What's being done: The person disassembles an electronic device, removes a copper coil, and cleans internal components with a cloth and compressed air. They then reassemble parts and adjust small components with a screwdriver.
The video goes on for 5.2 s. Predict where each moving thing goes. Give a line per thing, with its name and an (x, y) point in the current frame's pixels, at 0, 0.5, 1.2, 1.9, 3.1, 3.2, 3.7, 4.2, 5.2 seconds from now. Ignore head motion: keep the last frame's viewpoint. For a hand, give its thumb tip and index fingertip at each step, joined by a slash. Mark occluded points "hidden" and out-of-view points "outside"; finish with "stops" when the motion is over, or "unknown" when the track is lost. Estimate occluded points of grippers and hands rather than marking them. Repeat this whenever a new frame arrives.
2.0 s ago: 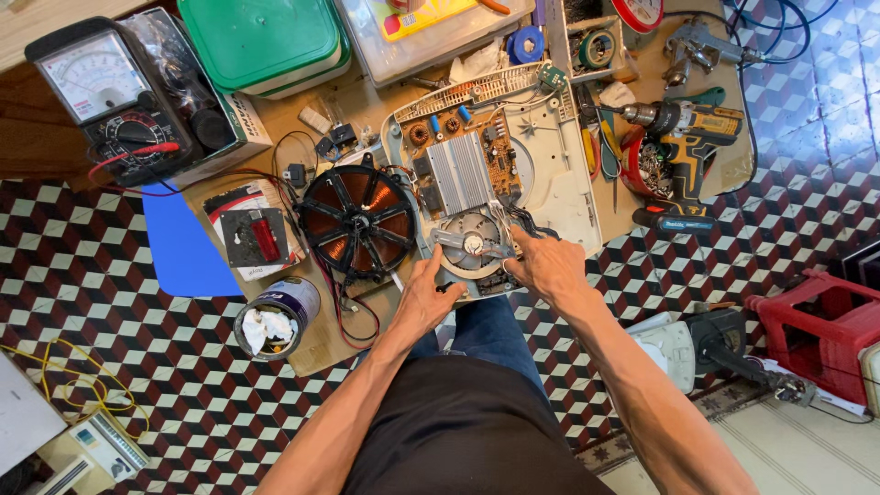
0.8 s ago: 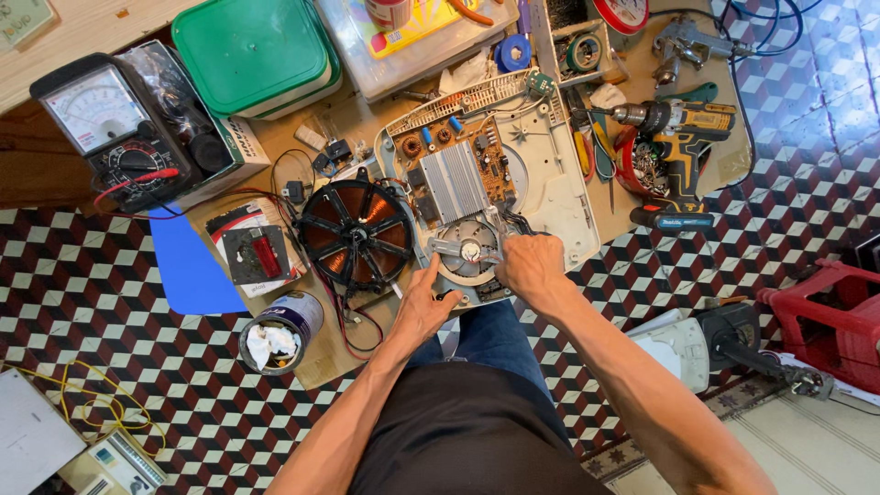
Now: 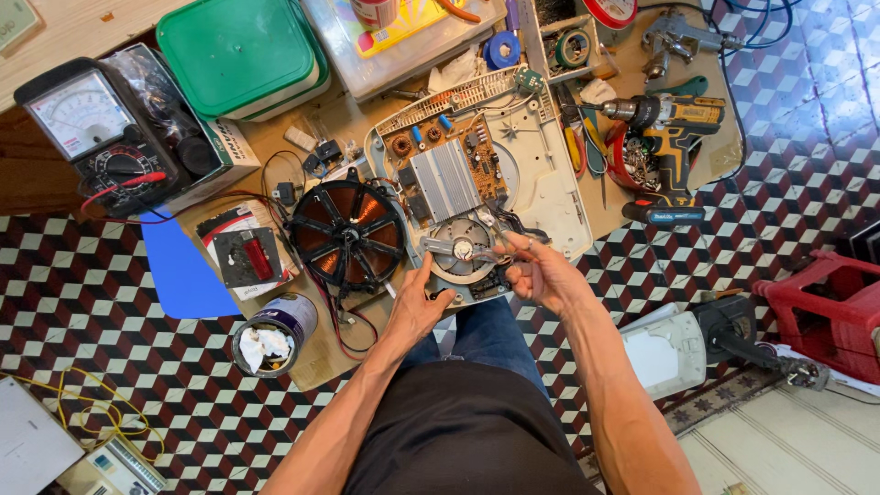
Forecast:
metal forceps: (500, 241) (492, 241) (484, 245) (507, 269) (498, 276) (498, 277) (489, 273) (485, 279) (489, 257)
small white cleaning wad: (485, 217) (483, 218) (481, 218) (493, 232) (483, 236) (480, 239) (480, 236) (480, 242) (492, 225)
left hand: (453, 294)/(424, 257) (454, 293)/(425, 253) (452, 293)/(421, 251) (477, 229)/(491, 236) (468, 233)/(462, 219) (464, 233)/(458, 219) (471, 245)/(459, 224) (468, 246)/(456, 222) (446, 274)/(443, 279)
right hand: (512, 235)/(494, 252) (489, 282)/(501, 252) (464, 275)/(484, 247) (534, 272)/(497, 257) (490, 310)/(498, 286) (490, 310)/(499, 286) (475, 301)/(476, 295) (471, 314)/(482, 296) (474, 289)/(496, 247)

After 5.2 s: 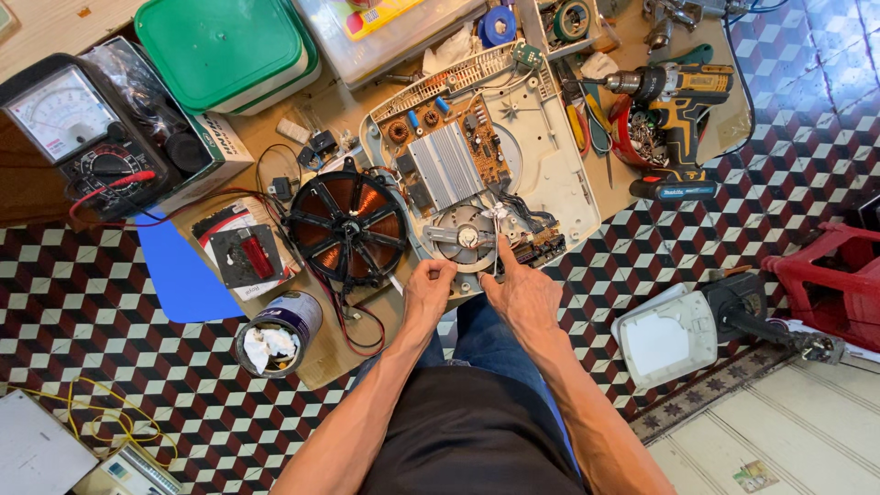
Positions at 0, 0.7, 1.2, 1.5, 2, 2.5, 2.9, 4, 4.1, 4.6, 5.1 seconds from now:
metal forceps: (496, 245) (489, 246) (494, 236) (492, 235) (489, 234) (485, 235) (494, 246) (496, 245) (494, 247) (500, 251) (526, 265)
left hand: (453, 264)/(450, 269) (455, 262)/(456, 281) (456, 262)/(454, 281) (455, 262)/(453, 280) (455, 262)/(453, 280) (450, 264)/(450, 283) (455, 262)/(452, 282) (452, 262)/(450, 280) (451, 260)/(447, 279) (498, 220)/(484, 218) (488, 211)/(482, 217)
right hand: (482, 278)/(503, 234) (469, 266)/(497, 238) (486, 251)/(495, 228) (482, 243)/(485, 227) (466, 258)/(494, 226) (460, 256)/(494, 227) (471, 267)/(499, 238) (476, 263)/(499, 237) (477, 261)/(498, 237) (485, 279)/(503, 245) (507, 293)/(518, 275)

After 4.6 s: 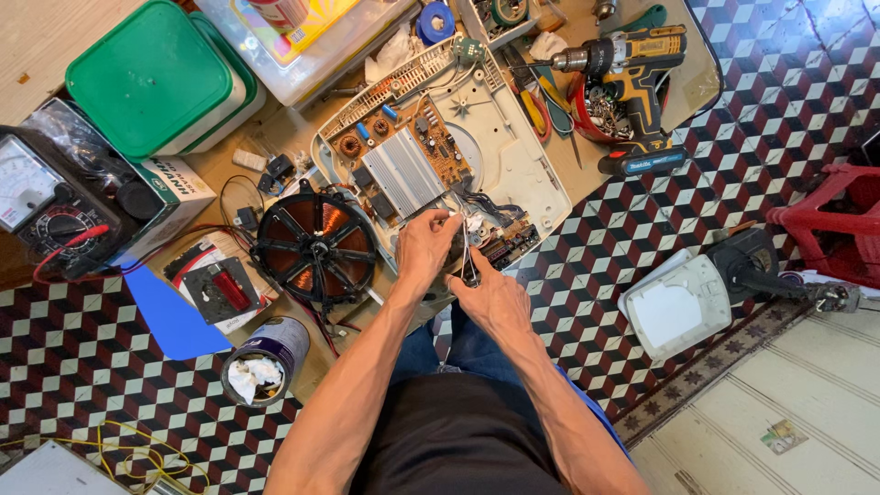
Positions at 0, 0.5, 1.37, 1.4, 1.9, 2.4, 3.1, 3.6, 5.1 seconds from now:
metal forceps: (466, 250) (494, 262) (478, 244) (476, 242) (490, 246) (505, 235) (493, 225) (487, 237) (475, 260)
left hand: (460, 219)/(450, 217) (452, 211)/(448, 216) (463, 222)/(458, 216) (463, 221)/(457, 216) (463, 206)/(456, 223) (458, 215)/(454, 216) (456, 228)/(459, 218) (483, 256)/(472, 217) (464, 263)/(466, 235)
right hand: (453, 282)/(471, 243) (475, 293)/(489, 272) (462, 265)/(473, 279) (462, 262)/(472, 277) (487, 283)/(508, 252) (521, 261)/(523, 215) (529, 237)/(524, 218) (519, 252)/(519, 247) (478, 276)/(492, 273)

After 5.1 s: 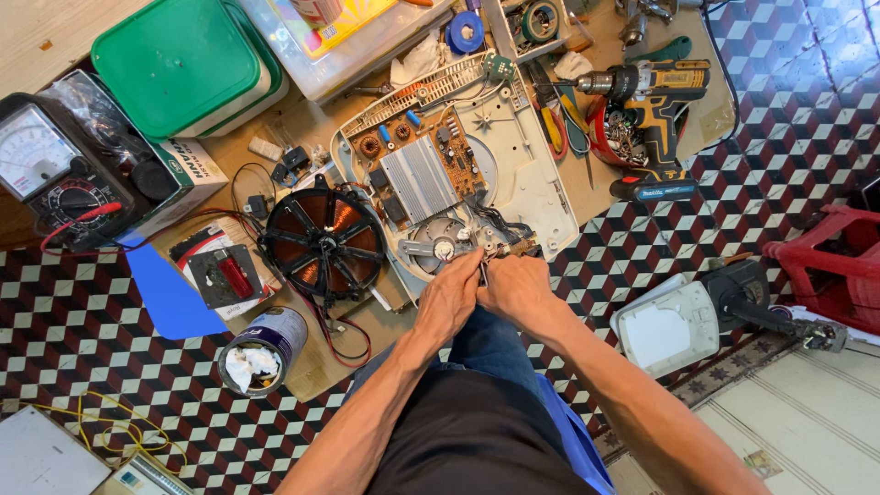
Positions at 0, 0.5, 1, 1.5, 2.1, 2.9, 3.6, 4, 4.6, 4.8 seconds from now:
metal forceps: (484, 271) (503, 284) (496, 281) (500, 272) (505, 261) (508, 284) (466, 281) (465, 271) (460, 258) (464, 258)
small white cleaning wad: hidden hidden hidden hidden hidden (488, 258) (440, 251) (441, 241) (441, 227) (445, 225)
left hand: (475, 274)/(479, 246) (498, 280)/(497, 253) (496, 265)/(494, 249) (518, 270)/(512, 252) (454, 312)/(450, 296) (470, 296)/(470, 276) (408, 278)/(392, 248) (421, 282)/(410, 248) (438, 275)/(428, 260) (444, 276)/(426, 256)
right hand: (486, 288)/(500, 285) (499, 296)/(511, 291) (485, 285)/(492, 289) (516, 281)/(523, 284) (495, 275)/(498, 290) (513, 321)/(525, 299) (473, 315)/(484, 286) (469, 306)/(480, 278) (459, 286)/(470, 268) (460, 283)/(473, 269)

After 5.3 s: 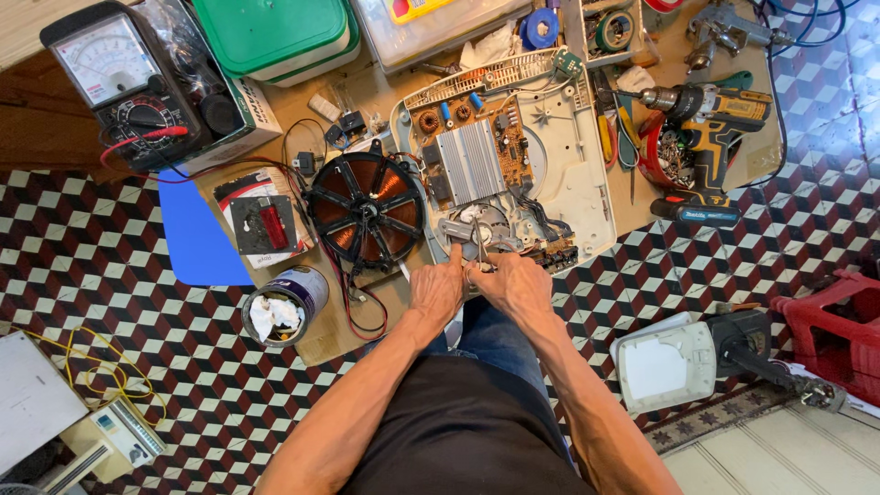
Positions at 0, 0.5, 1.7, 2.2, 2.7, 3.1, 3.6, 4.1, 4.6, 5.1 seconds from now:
metal forceps: (480, 246) (496, 242) (500, 240) (501, 242) (497, 244) (496, 247) (490, 248) (501, 252) (488, 248) (490, 241)
small white cleaning wad: (470, 214) (486, 210) (484, 209) (486, 210) (480, 214) (486, 213) (473, 217) (488, 218) (479, 214) (486, 210)
left hand: (470, 265)/(455, 250) (473, 264)/(454, 244) (469, 266)/(450, 239) (476, 270)/(447, 235) (475, 282)/(450, 243) (478, 271)/(460, 240) (477, 269)/(460, 249) (480, 266)/(461, 247) (477, 270)/(459, 237) (471, 280)/(458, 252)
right hand: (473, 266)/(486, 260) (488, 268)/(506, 265) (496, 267)/(510, 256) (498, 270)/(512, 264) (493, 275)/(508, 262) (483, 271)/(506, 272) (491, 274)/(502, 260) (501, 279)/(513, 265) (482, 270)/(488, 265) (475, 263)/(483, 267)

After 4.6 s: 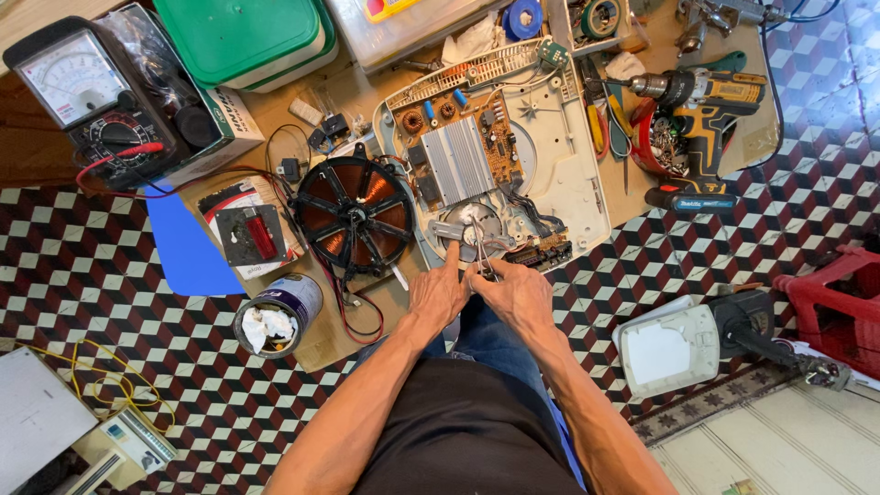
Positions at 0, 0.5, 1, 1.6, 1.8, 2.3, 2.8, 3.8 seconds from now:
metal forceps: (480, 250) (481, 243) (471, 251) (463, 248) (464, 246) (473, 243) (483, 242) (488, 234)
left hand: (470, 272)/(451, 239) (465, 281)/(451, 254) (465, 287)/(450, 242) (470, 292)/(460, 280) (467, 294)/(454, 247) (467, 287)/(451, 236) (470, 283)/(454, 240) (475, 275)/(452, 243)
right hand: (474, 273)/(481, 267) (467, 266)/(475, 269) (471, 276)/(480, 274) (454, 273)/(466, 275) (459, 267)/(473, 274) (472, 270)/(484, 263) (472, 268)/(487, 265) (478, 257)/(501, 262)

